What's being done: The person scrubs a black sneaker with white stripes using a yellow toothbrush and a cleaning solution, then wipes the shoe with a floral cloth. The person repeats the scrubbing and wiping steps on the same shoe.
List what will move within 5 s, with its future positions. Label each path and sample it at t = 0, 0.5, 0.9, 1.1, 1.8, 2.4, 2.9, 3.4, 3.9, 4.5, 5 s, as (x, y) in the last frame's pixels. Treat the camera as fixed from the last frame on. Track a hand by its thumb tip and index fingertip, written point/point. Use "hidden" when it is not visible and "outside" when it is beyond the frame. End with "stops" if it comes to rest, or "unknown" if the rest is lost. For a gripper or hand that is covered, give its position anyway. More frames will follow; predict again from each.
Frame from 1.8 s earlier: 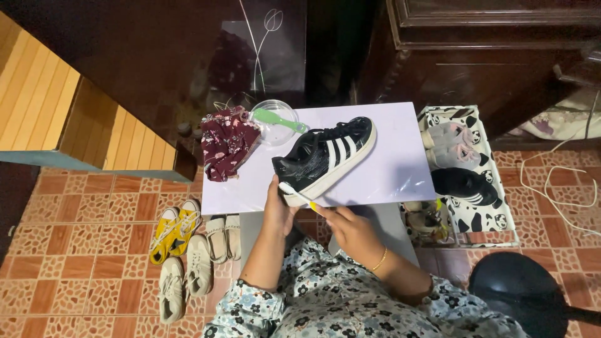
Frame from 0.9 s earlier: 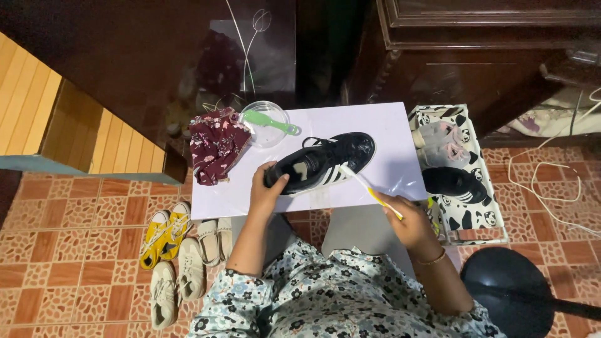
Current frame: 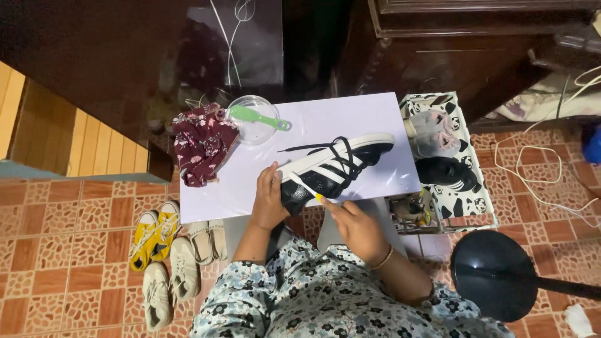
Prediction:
yellow and white toothbrush: (317, 196) (362, 172) (379, 164) (402, 154) (381, 157) (359, 168) (374, 167) (375, 166) (389, 163) (389, 165) (399, 159)
right hand: (336, 216)/(323, 203) (372, 193)/(366, 177) (389, 185)/(384, 167) (408, 176)/(405, 157) (387, 178)/(385, 168) (368, 188)/(363, 175) (384, 189)/(377, 175) (384, 189)/(379, 172) (390, 182)/(388, 162) (394, 185)/(391, 167) (401, 180)/(403, 162)

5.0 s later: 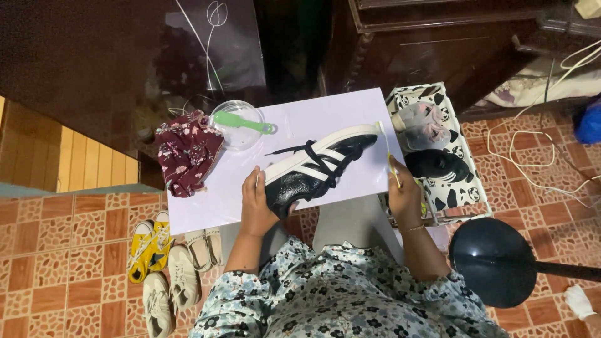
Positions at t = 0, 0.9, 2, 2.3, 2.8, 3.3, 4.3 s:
yellow and white toothbrush: (389, 155) (329, 177) (325, 172) (323, 185) (304, 182) (334, 186) (379, 177)
left hand: (290, 201)/(262, 169) (287, 198)/(265, 171) (284, 197)/(260, 175) (286, 197)/(261, 177) (286, 199)/(257, 177) (293, 201)/(274, 177) (296, 211)/(265, 178)
right hand: (391, 176)/(393, 158) (343, 197)/(334, 183) (344, 189)/(333, 173) (342, 204)/(331, 190) (325, 197)/(312, 183) (348, 202)/(336, 185) (382, 194)/(377, 173)

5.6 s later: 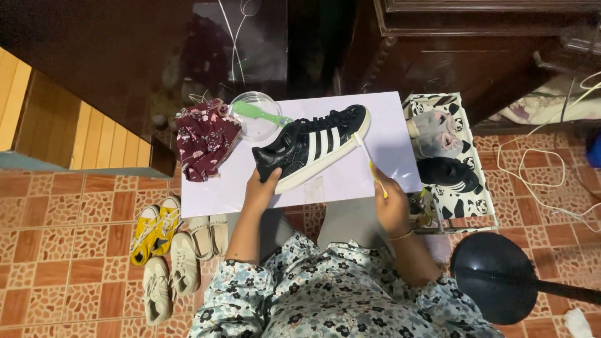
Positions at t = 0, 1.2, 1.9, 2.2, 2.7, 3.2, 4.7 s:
black sneaker with white stripes: (313, 147) (319, 153) (319, 153) (320, 157) (320, 161) (319, 164) (332, 164)
yellow and white toothbrush: (371, 165) (268, 110) (277, 105) stops
maroon floral cloth: (206, 138) (205, 133) (360, 165) (372, 118) (353, 112) (362, 139) (385, 181)
left hand: (281, 165)/(264, 163) (225, 164)/(194, 139) (354, 220)/(350, 190) (299, 183)/(277, 144) (299, 181)/(286, 159) (294, 178)/(282, 162) (309, 204)/(298, 172)
right hand: (374, 181)/(372, 163) (285, 119)/(281, 108) (348, 196)/(345, 172) (356, 131)/(375, 110) (358, 122)/(366, 108) (364, 145)/(364, 128) (386, 175)/(398, 168)

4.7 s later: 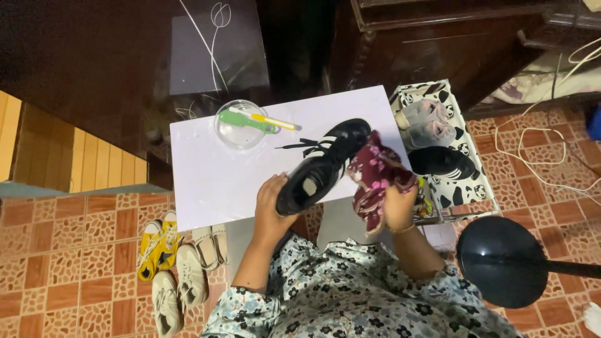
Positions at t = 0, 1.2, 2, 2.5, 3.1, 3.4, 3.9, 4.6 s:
black sneaker with white stripes: (325, 165) (336, 184) (336, 167) (273, 158) (284, 164) (319, 162) (321, 151) (314, 156)
maroon floral cloth: (377, 178) (375, 135) (392, 142) (371, 128) (312, 216) (417, 206) (306, 177) (280, 211)
left hand: (302, 208)/(288, 178) (300, 205)/(303, 182) (318, 204)/(297, 175) (231, 207)/(191, 190) (246, 218)/(210, 196) (293, 195)/(268, 173) (284, 183)/(264, 162) (272, 183)/(259, 160)
right hand: (377, 172)/(389, 164) (380, 147)/(378, 127) (398, 122)/(405, 118) (369, 121)/(370, 119) (321, 219)/(310, 208) (415, 188)/(418, 176) (318, 198)/(307, 170) (285, 221)/(275, 207)

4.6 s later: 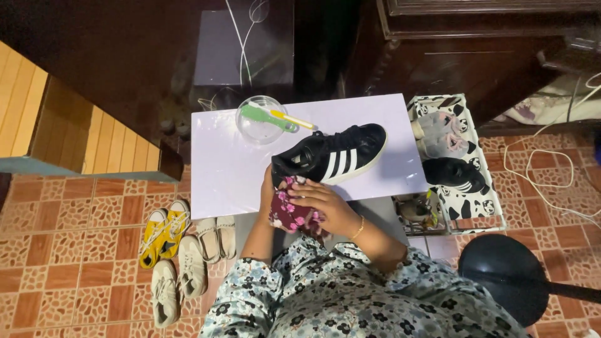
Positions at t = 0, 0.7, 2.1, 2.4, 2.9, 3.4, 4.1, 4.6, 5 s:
maroon floral cloth: (295, 207) (353, 200) (326, 194) (318, 210) (306, 209) (320, 206) (331, 220) (323, 233) (323, 197)
left hand: (285, 179)/(275, 156) (322, 217)/(296, 181) (336, 237)/(326, 207) (319, 225)/(290, 183) (286, 211)/(284, 204) (325, 217)/(332, 209) (310, 213)/(292, 171) (320, 238)/(317, 195) (353, 251)/(342, 199)
right hand: (299, 217)/(290, 202) (370, 178)/(347, 174) (341, 189)/(324, 191) (330, 193)/(323, 193) (323, 209)/(321, 193) (324, 237)/(341, 156) (342, 203)/(326, 190) (348, 199)/(346, 182) (343, 202)/(336, 187)

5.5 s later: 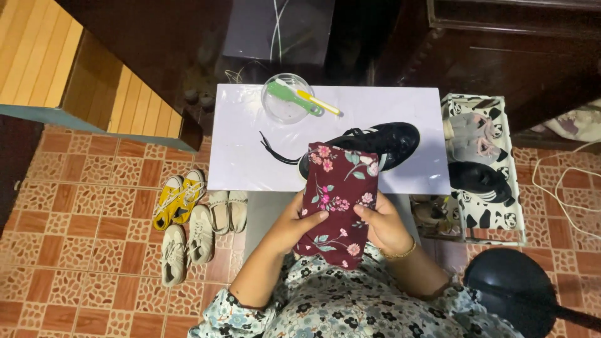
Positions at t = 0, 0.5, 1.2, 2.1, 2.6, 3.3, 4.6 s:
black sneaker with white stripes: (370, 144) (370, 144) (370, 144) (340, 149) (341, 147) (307, 158) (322, 154)
yellow and white toothbrush: (307, 96) (307, 96) (307, 96) (307, 96) (307, 96) (311, 86) (338, 94)
maroon floral cloth: (337, 204) (217, 133) (243, 108) (234, 109) stops
left hand: (333, 217)/(321, 184) (213, 131)/(208, 124) (231, 98)/(218, 94) (302, 190)/(287, 151) (301, 186)/(285, 152) stops
right hand: (353, 206)/(353, 180) (401, 194)/(393, 176) (391, 191)/(386, 180) (385, 144)/(398, 127) (378, 137)/(388, 118) (335, 100)/(327, 88) (359, 100)/(354, 97)

